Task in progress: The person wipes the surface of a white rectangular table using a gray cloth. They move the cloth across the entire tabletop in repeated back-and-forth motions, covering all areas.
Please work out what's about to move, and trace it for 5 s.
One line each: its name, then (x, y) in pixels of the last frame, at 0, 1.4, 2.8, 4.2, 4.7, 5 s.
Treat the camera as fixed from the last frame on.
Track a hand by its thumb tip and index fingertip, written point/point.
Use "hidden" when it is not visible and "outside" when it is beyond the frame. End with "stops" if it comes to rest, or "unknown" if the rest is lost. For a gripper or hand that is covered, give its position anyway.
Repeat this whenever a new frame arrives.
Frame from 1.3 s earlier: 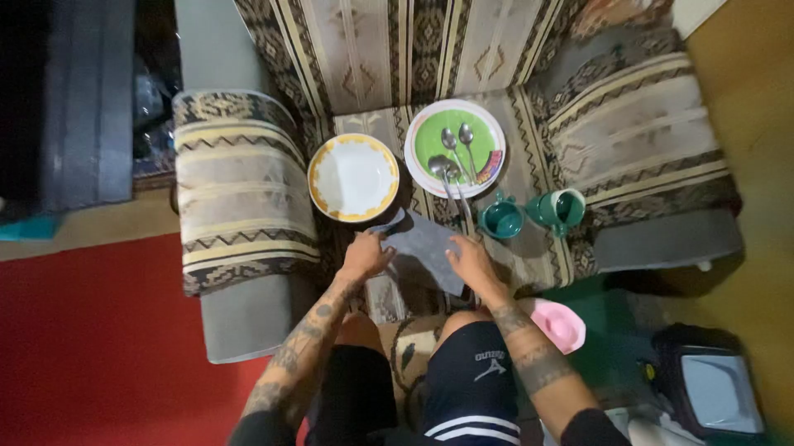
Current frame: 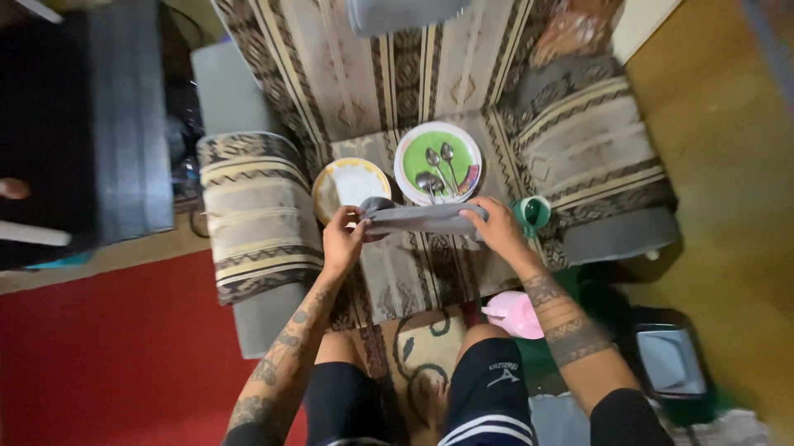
gray cloth: (419, 219) outside outside outside outside outside
left hand: (365, 221)/(360, 211) outside outside outside outside outside
right hand: (464, 211)/(467, 203) outside/(76, 368) outside outside outside outside

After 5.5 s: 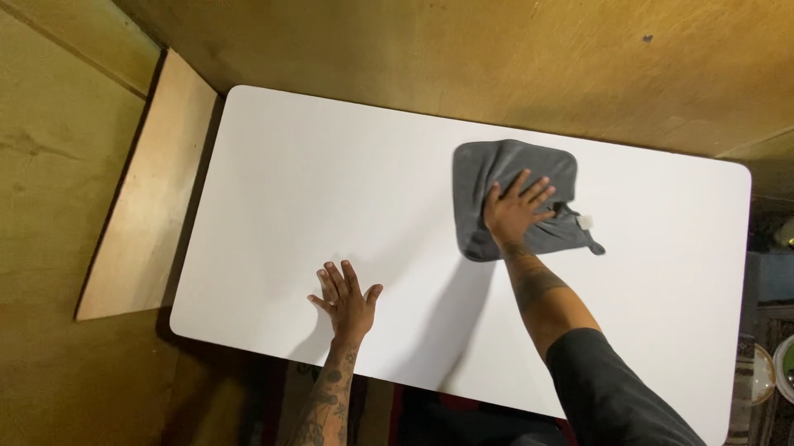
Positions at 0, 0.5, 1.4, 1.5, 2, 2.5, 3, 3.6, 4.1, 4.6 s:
gray cloth: (516, 201) (449, 230) (712, 322) (718, 312) (705, 225) (519, 193) (445, 231) (606, 326) (705, 334) (646, 262)
left hand: (378, 285)/(345, 264) (372, 290)/(337, 263) (381, 283)/(361, 268) (384, 286)/(364, 271) (396, 288)/(370, 274) (397, 295)/(372, 278) (404, 287)/(380, 271) (398, 288)/(371, 275) (410, 303)/(384, 276) (394, 292)/(397, 269)
right hand: (495, 186)/(527, 172) (423, 246)/(433, 204) (703, 314)/(727, 298) (720, 305)/(749, 291) (688, 210)/(714, 196) (480, 191)/(500, 165) (423, 247)/(423, 214) (578, 320)/(604, 294) (706, 311)/(742, 317) (627, 239)/(665, 236)

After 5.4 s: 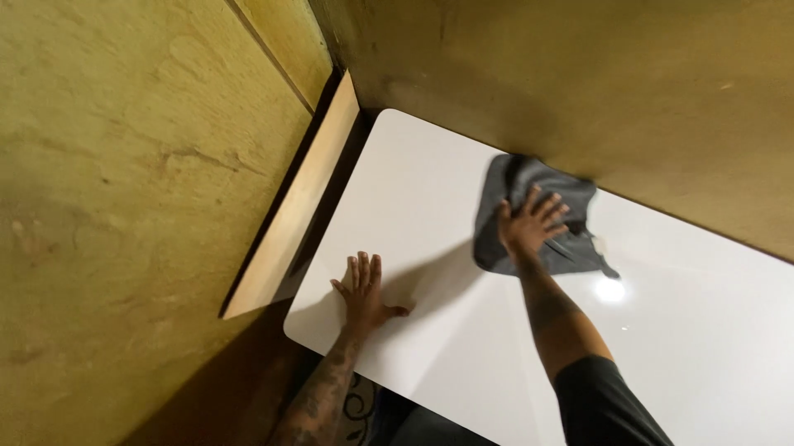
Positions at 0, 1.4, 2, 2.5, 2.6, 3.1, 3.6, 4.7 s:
gray cloth: (535, 218) (488, 274) (649, 330) (639, 338) (622, 331) (464, 273) (367, 244) (504, 259)
left hand: (409, 314)/(377, 257) (518, 324)/(500, 259) (677, 379)/(681, 338) (659, 391)/(659, 334) (643, 384)/(640, 328) (492, 306)/(479, 262) (405, 264)/(377, 233) (547, 297)/(533, 255)
right hand: (504, 202)/(539, 188) outside outside (701, 445)/outside (697, 444)/outside outside (565, 277)/(611, 269) (558, 308)/(604, 281)

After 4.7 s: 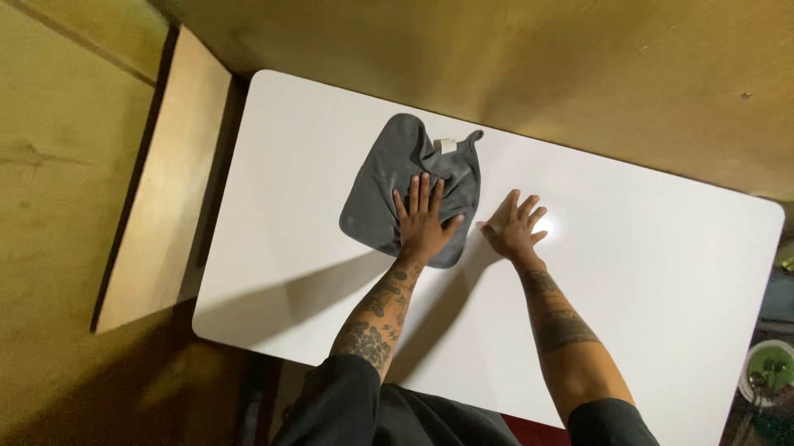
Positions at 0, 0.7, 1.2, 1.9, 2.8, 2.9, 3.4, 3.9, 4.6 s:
gray cloth: (413, 192) (314, 304) (533, 287) (458, 289) (246, 292) (261, 292) (441, 309) (619, 340) (474, 321)
left hand: (462, 218)/(440, 180) (348, 276)/(310, 280) (573, 327)/(557, 279) (476, 322)/(481, 288) (282, 297)/(247, 287) (297, 298)/(262, 289) (481, 305)/(451, 287) (648, 381)/(649, 345) (492, 350)/(494, 315)
right hand: (481, 228)/(518, 190) (608, 336)/(637, 322) (631, 371)/(658, 357) (627, 353)/(659, 340) (420, 301)/(419, 273) (450, 315)/(452, 287) (659, 399)/(682, 382) (664, 398)/(677, 373) (667, 410)/(693, 384)

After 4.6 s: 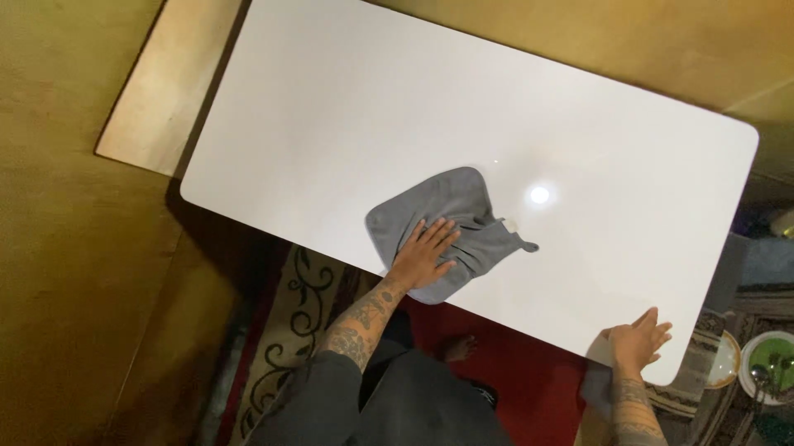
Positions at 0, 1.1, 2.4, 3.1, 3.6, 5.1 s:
gray cloth: (439, 234) (285, 195) (598, 320) (652, 261) (583, 144) (536, 139)
left hand: (454, 262)/(458, 230) (316, 195)/(286, 190) (496, 255)/(478, 220) (484, 210)/(462, 169) (473, 202)/(461, 165) (462, 199)/(456, 172)
right hand: (627, 334)/(655, 310) (497, 235)/(498, 228) (569, 307)/(598, 298) (651, 233)/(688, 237) (546, 127)/(574, 104) (498, 145)/(501, 118)

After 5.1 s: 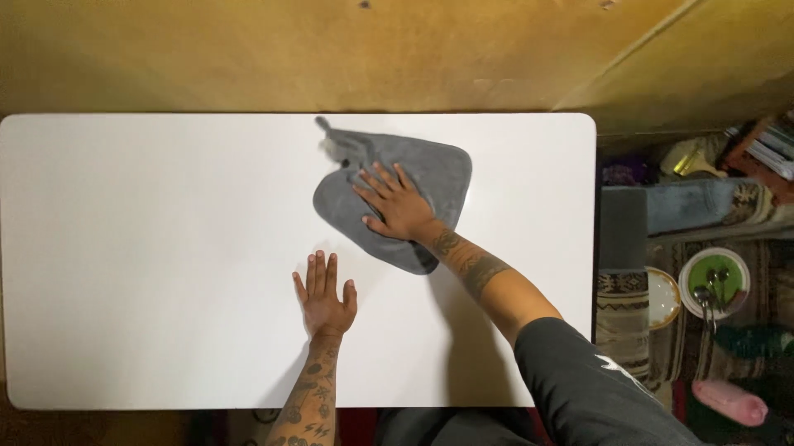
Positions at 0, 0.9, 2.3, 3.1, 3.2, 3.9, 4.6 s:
gray cloth: (397, 196) (542, 268) (548, 330) (455, 334) (424, 340) (322, 343) (462, 347)
left hand: (350, 283)/(333, 255) (344, 286)/(324, 260) (366, 362)/(341, 337) (342, 361)/(341, 340) (319, 354)/(315, 335) (348, 365)/(322, 334) (490, 371)/(470, 335)
right hand: (360, 220)/(353, 186) (526, 241)/(560, 231) (520, 343)/(536, 311) (421, 334)/(438, 309) (387, 344)/(402, 318) (416, 331)/(421, 311) (572, 334)/(565, 331)

